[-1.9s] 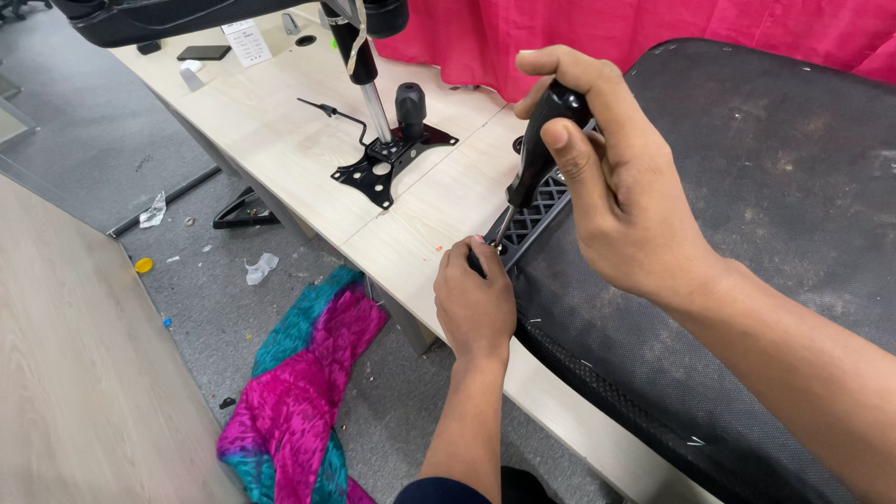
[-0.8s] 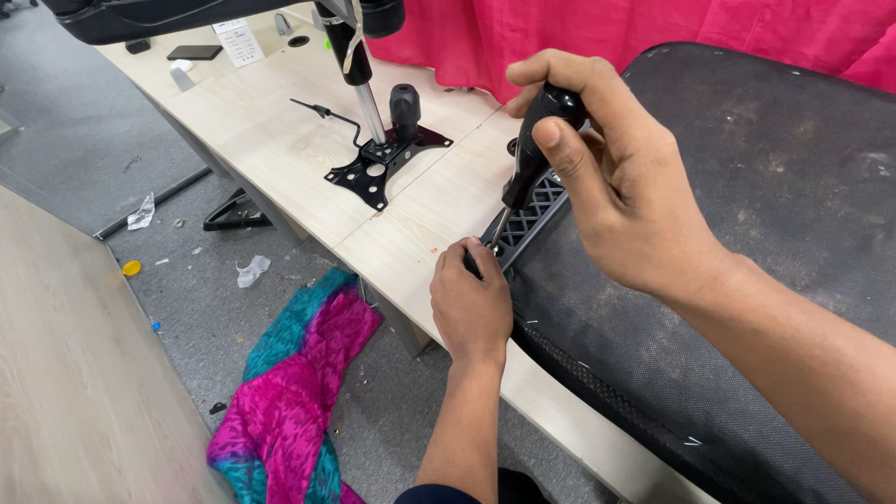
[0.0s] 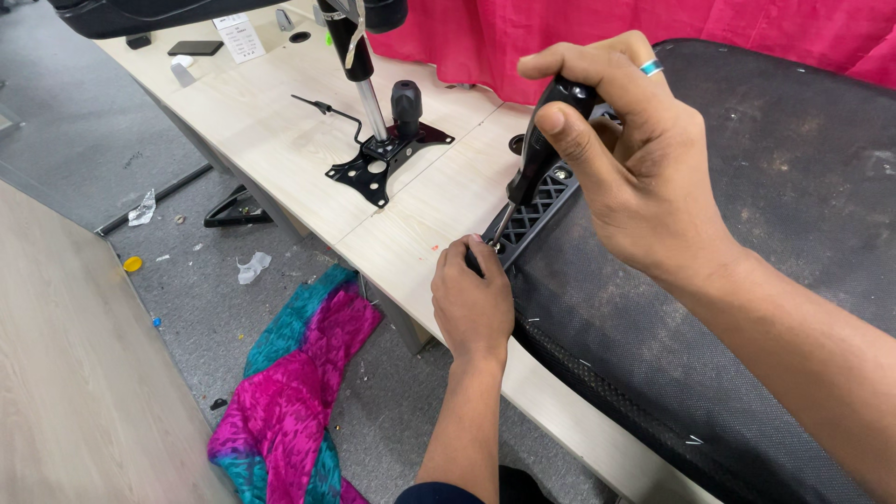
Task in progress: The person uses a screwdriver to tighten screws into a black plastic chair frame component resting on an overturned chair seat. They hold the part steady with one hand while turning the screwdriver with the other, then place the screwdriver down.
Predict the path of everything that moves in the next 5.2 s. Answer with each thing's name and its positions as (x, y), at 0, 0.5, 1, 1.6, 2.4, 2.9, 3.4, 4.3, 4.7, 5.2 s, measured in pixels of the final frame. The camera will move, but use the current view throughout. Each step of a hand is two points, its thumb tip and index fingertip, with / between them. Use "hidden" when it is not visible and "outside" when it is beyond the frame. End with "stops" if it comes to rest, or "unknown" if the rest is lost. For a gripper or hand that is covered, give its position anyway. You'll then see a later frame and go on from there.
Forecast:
black-handled screwdriver: (535, 160) (537, 157) (525, 164) (529, 159) (531, 142) (522, 141) stops
right hand: (532, 116)/(518, 70) (542, 120)/(531, 66) (532, 126)/(504, 83) (563, 112)/(525, 91) (541, 79)/(521, 23) (528, 93)/(509, 23) (535, 77)/(511, 35) (527, 101)/(506, 34) (526, 97)/(508, 44) (530, 99)/(512, 53)

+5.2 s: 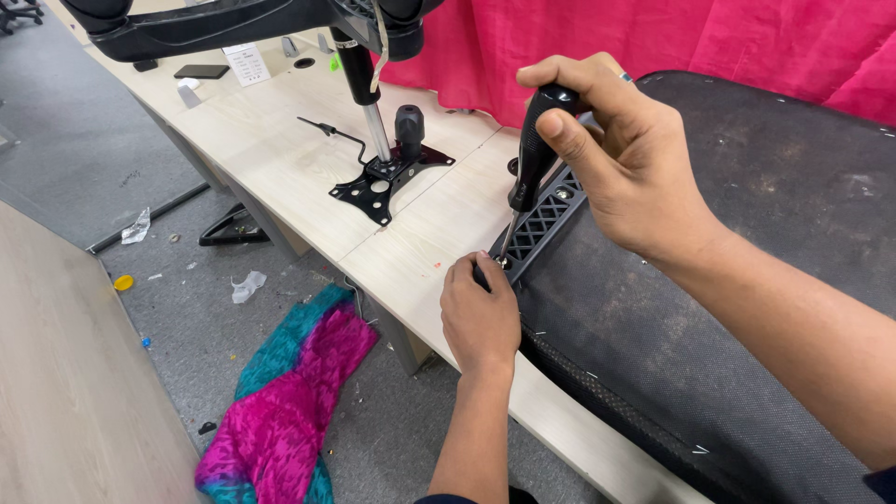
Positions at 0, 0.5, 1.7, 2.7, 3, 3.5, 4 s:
black-handled screwdriver: (531, 169) (535, 173) (542, 179) (552, 173) (548, 173) (541, 172) (541, 170)
right hand: (544, 128)/(527, 86) (546, 119)/(523, 85) (583, 138)/(554, 100) (589, 118)/(574, 83) (566, 121)/(557, 73) (553, 128)/(543, 73) (557, 122)/(541, 79)

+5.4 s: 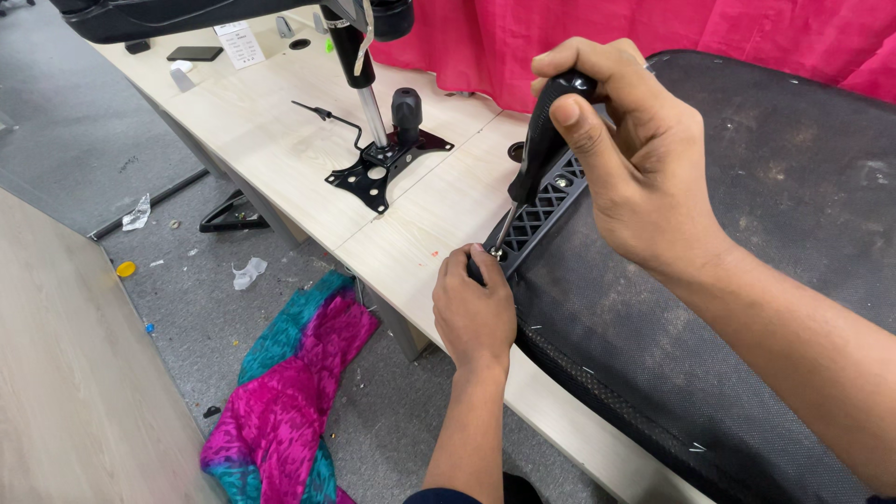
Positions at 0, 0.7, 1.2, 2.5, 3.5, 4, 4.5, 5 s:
right hand: (553, 112)/(536, 67) (540, 121)/(520, 80) (543, 117)/(520, 79) (536, 123)/(518, 72) (556, 116)/(528, 67) (564, 114)/(537, 63) (553, 124)/(531, 64) (539, 121)/(524, 72)

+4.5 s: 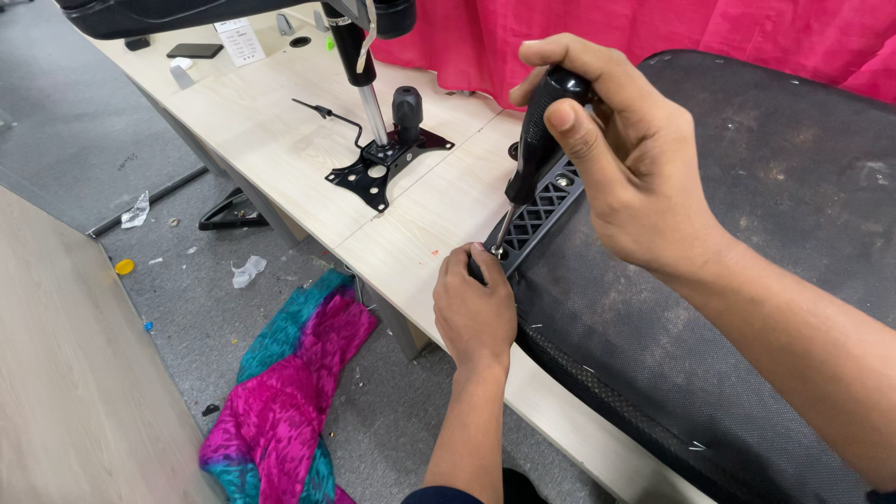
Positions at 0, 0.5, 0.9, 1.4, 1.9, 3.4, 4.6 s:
right hand: (555, 121)/(533, 62) (541, 118)/(527, 70) (544, 114)/(539, 71) (539, 116)/(529, 71) (549, 115)/(538, 71) (526, 121)/(518, 94) (561, 129)/(531, 77)

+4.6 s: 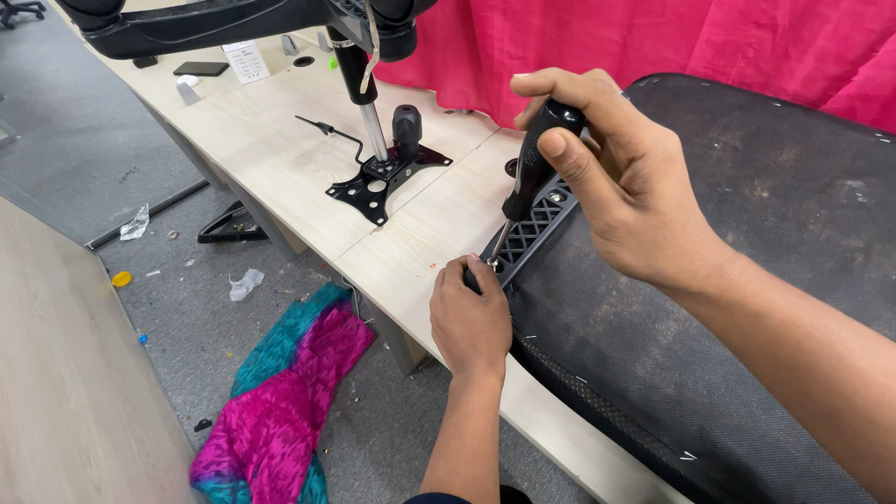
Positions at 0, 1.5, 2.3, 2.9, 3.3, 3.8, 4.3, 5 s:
right hand: (553, 150)/(526, 101) (519, 151)/(515, 90) (546, 140)/(547, 116) (540, 155)/(531, 124) (560, 146)/(532, 114) (538, 161)/(517, 105) (530, 159)/(504, 92) (534, 145)/(517, 109)

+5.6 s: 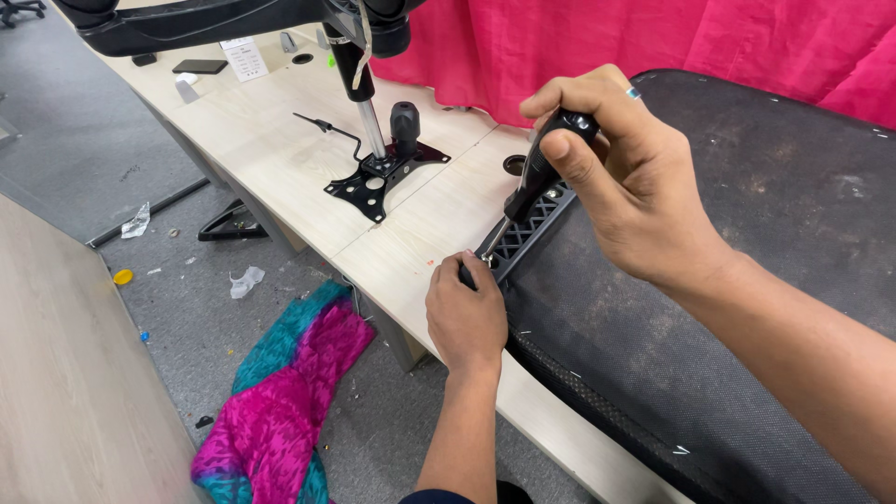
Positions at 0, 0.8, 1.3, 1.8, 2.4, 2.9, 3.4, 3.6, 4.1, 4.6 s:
black-handled screwdriver: (533, 183) (523, 195) (522, 186) (528, 175) (531, 171) (534, 169) (538, 168) (536, 170) (549, 172) (552, 173)
right hand: (543, 145)/(529, 117) (529, 188)/(507, 121) (513, 169)/(496, 82) (528, 140)/(515, 79) (549, 131)/(526, 81) (542, 134)/(529, 61) (548, 113)/(533, 88) (557, 112)/(520, 76) (564, 107)/(594, 117) (565, 108)/(585, 123)

